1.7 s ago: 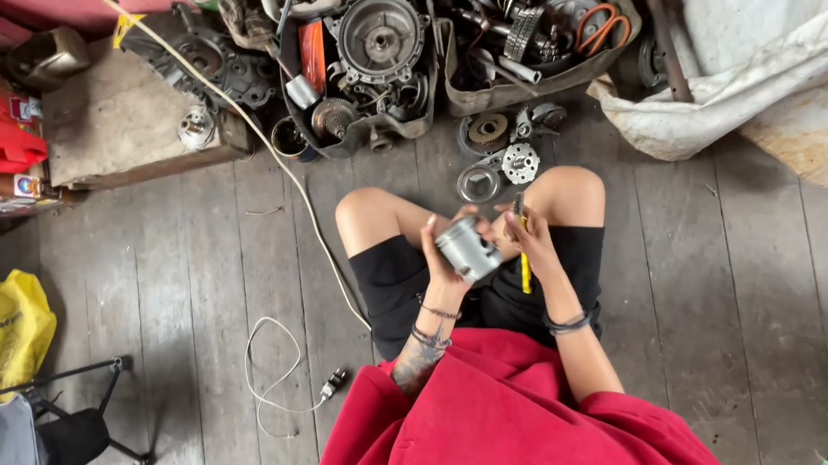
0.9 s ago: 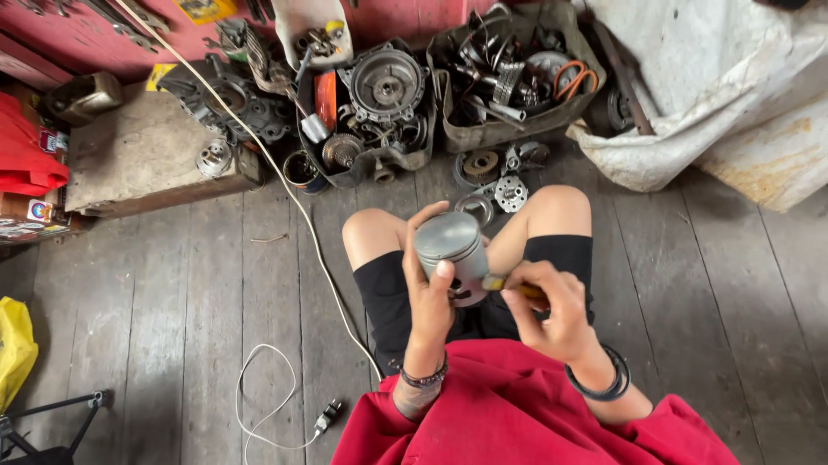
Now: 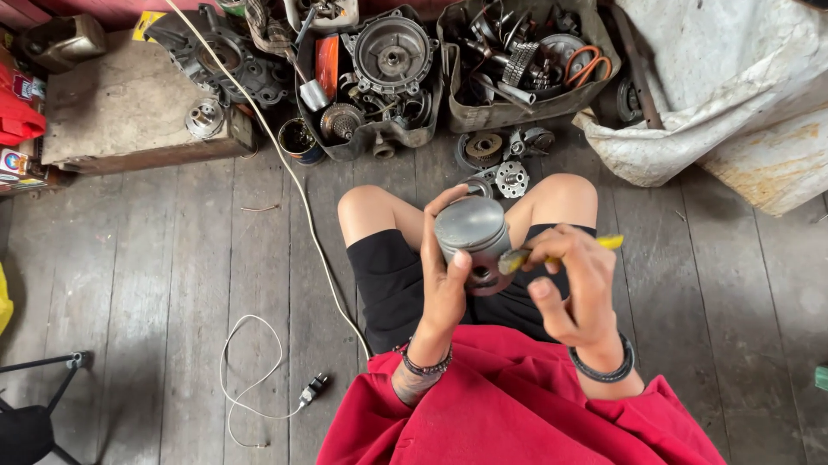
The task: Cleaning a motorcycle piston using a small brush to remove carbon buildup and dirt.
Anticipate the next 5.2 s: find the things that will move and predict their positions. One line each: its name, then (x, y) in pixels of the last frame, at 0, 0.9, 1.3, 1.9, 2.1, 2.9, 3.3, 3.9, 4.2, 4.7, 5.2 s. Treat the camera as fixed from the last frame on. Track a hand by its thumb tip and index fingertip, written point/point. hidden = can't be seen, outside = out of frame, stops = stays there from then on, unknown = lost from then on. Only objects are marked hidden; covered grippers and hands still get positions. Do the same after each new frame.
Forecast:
silver metal piston: (476, 244) (485, 260) (494, 267) (481, 272) (477, 265) (502, 295) (497, 291) (485, 275) (496, 298) (493, 295) (471, 272)
small yellow-handled wire brush: (559, 252) (596, 240) (589, 220) (589, 217) (576, 246) (612, 235) (596, 240) (585, 249) (597, 237) (592, 253) (572, 260)
left hand: (464, 254)/(462, 188) (519, 316)/(469, 207) (538, 297)/(494, 234) (520, 300)/(479, 244) (517, 295)/(472, 239) (540, 318)/(522, 266) (531, 311)/(513, 264) (514, 300)/(482, 253) (531, 325)/(499, 279) (516, 324)/(499, 280) (498, 293)/(454, 256)
right hand: (533, 278)/(526, 261) (522, 312)/(555, 258) (534, 273)/(550, 232) (507, 286)/(544, 246) (487, 329)/(525, 289) (517, 297)/(562, 280) (504, 301)/(546, 282) (496, 308)/(539, 293) (513, 312)/(557, 273) (500, 318)/(548, 290) (483, 332)/(530, 297)

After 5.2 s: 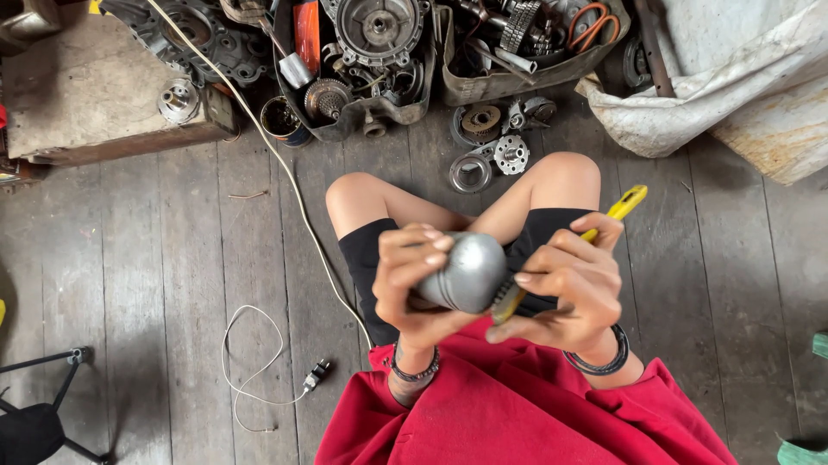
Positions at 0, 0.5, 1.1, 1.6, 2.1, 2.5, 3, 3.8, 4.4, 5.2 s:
silver metal piston: (462, 273) (484, 270) (474, 274) (479, 290) (470, 302) (467, 294) (467, 284) (487, 281) (433, 251) (460, 229)
small yellow-handled wire brush: (569, 254) (595, 248) (580, 236) (582, 212) (584, 239) (583, 263) (584, 257) (571, 232) (530, 270) (573, 272)
left hand: (492, 294)/(443, 257) (510, 305)/(497, 273) (498, 299)/(490, 296) (509, 314)/(462, 308) (506, 332)/(431, 306) (495, 329)/(427, 296) (490, 324)/(435, 290) (454, 278)/(498, 212) (369, 255)/(425, 196) (429, 259)/(441, 215)
right hand: (476, 333)/(525, 294) (493, 331)/(540, 285) (472, 314)/(526, 280) (479, 275)/(537, 251) (493, 310)/(540, 277) (470, 347)/(526, 309) (460, 346)/(519, 304) (529, 295)/(540, 242) (464, 341)/(488, 299) (558, 269)/(559, 258)

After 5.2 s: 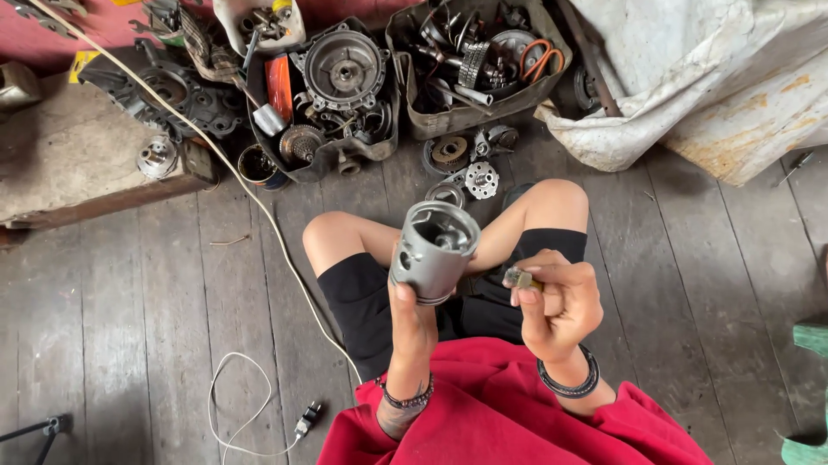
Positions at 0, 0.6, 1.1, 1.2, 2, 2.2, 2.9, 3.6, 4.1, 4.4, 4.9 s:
silver metal piston: (433, 253) (430, 271) (443, 279) (430, 276) (412, 270) (417, 268) (431, 272) (437, 287) (441, 283) (457, 298) (456, 292)
small yellow-handled wire brush: (537, 282) (489, 314) (517, 285) (494, 308) (469, 316) (478, 298) (507, 279) (522, 267) (525, 304) (535, 286) (537, 276)
left hand: (407, 284)/(414, 242) (424, 317)/(420, 222) (454, 334)/(422, 221) (440, 333)/(408, 217) (414, 323)/(391, 213) (427, 321)/(393, 213) (457, 351)/(393, 222) (482, 358)/(412, 227) (481, 343)/(412, 226) (492, 359)/(431, 238) (492, 349)/(431, 228)
right hand: (523, 279)/(524, 271) (470, 314)/(475, 312) (504, 285)/(504, 278) (479, 304)/(479, 306) (461, 303)/(455, 311) (463, 292)/(464, 300) (492, 278)/(482, 278) (519, 270)/(505, 268) (499, 306)/(497, 314) (519, 288)/(523, 298) (524, 275)/(529, 285)

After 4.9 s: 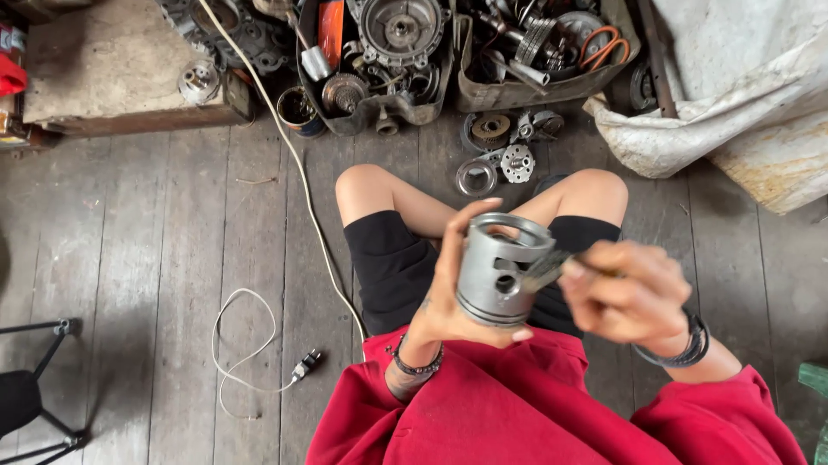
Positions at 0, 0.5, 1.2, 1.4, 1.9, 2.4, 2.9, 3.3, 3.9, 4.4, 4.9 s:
silver metal piston: (502, 269) (476, 257) (480, 259) (490, 253) (507, 264) (498, 268) (491, 264) (497, 263) (497, 260) (499, 250) (503, 285)
small yellow-handled wire brush: (585, 269) (561, 295) (566, 290) (561, 295) (596, 265) (580, 291) (596, 289) (631, 255) (636, 263) (626, 253) (642, 258)
left hand: (529, 333)/(488, 200) (514, 324)/(459, 193) (508, 317)/(466, 189) (517, 308)/(475, 186) (534, 323)/(493, 192) (522, 327)/(478, 202) (519, 318)/(477, 200) (525, 316)/(474, 198) (529, 313)/(467, 199) (512, 305)/(462, 204) (508, 354)/(506, 233)
right hand: (570, 265)/(576, 277) (534, 291)/(530, 301) (556, 281)/(545, 277) (559, 290)/(547, 284) (583, 248)/(584, 254) (570, 282)/(563, 281) (562, 300)/(548, 292) (571, 270)/(561, 275) (575, 263)/(558, 286) (570, 272)/(557, 279) (553, 338)/(586, 292)

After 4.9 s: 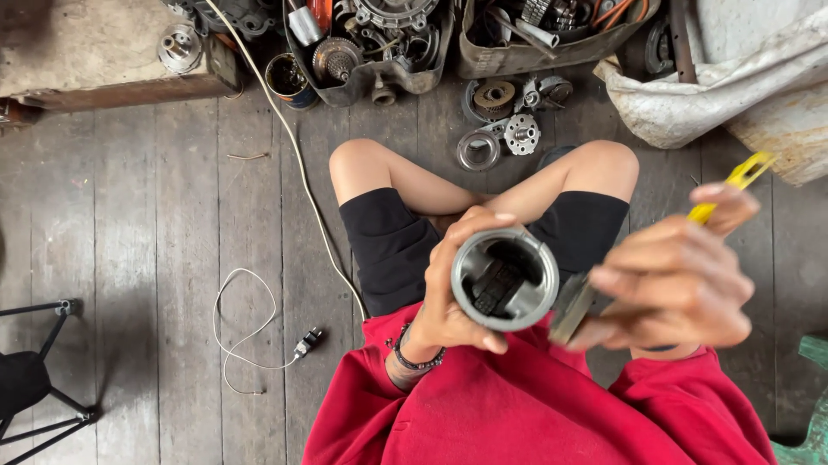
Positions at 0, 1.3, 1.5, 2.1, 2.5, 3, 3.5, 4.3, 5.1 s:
silver metal piston: (505, 279) (471, 260) (482, 268) (487, 254) (454, 243) (455, 243) (455, 244) (469, 249) (466, 247)
small yellow-handled wire brush: (660, 251) (585, 270) (604, 253) (640, 291) (696, 459) hidden hidden (552, 249) (549, 275)
left hand: (509, 354)/(508, 221) (453, 305)/(475, 194) (456, 315)/(489, 201) (469, 290)/(495, 199) (464, 298)/(494, 202) (468, 302)/(497, 204) (460, 301)/(490, 205) (466, 301)/(488, 194) (438, 290)/(473, 180)
right hand: (557, 334)/(594, 286) (509, 344)/(539, 302) (538, 322)/(561, 282) (752, 365)/(678, 297) (757, 371)/(731, 366) (707, 352)/(696, 343) (778, 359)/(762, 331) (532, 249)/(541, 253) (527, 274)/(536, 279)

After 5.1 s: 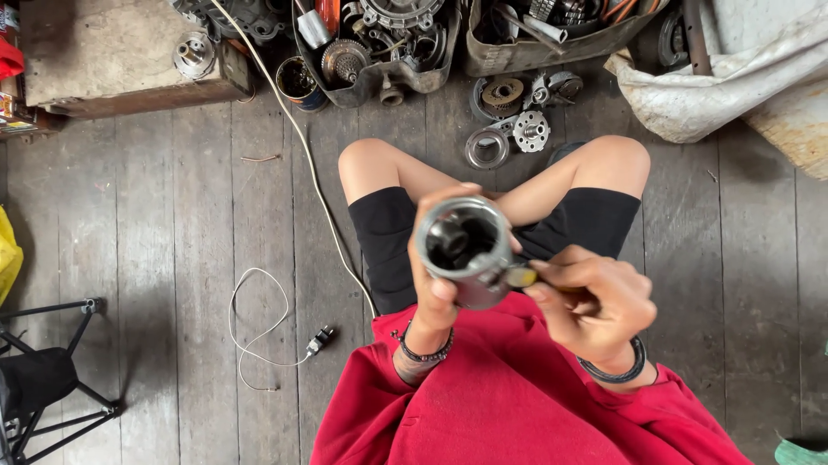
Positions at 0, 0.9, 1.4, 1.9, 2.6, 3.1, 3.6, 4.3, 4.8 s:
silver metal piston: (466, 251) (479, 241) (496, 249) (516, 232) (517, 251) (503, 289) (498, 293) (494, 295) (490, 289)
small yellow-handled wire brush: (550, 278) (555, 285) (569, 280) (567, 279) (639, 227) (619, 235) (608, 244) (589, 261) (580, 271)
left hand: (437, 294)/(473, 184) (460, 275)/(488, 178) (485, 278)/(500, 181) (505, 256)/(509, 164) (495, 261)/(536, 214) (454, 306)/(527, 245) (444, 312)/(527, 255) (453, 317)/(521, 257) (446, 314)/(511, 249)
right hand: (527, 277)/(537, 281) (530, 281)/(540, 284) (551, 277)/(556, 270) (548, 277)/(559, 268) (556, 265)/(601, 241) (550, 321)/(573, 256) (545, 353)/(567, 278) (530, 351)/(552, 292) (515, 358)/(539, 312)

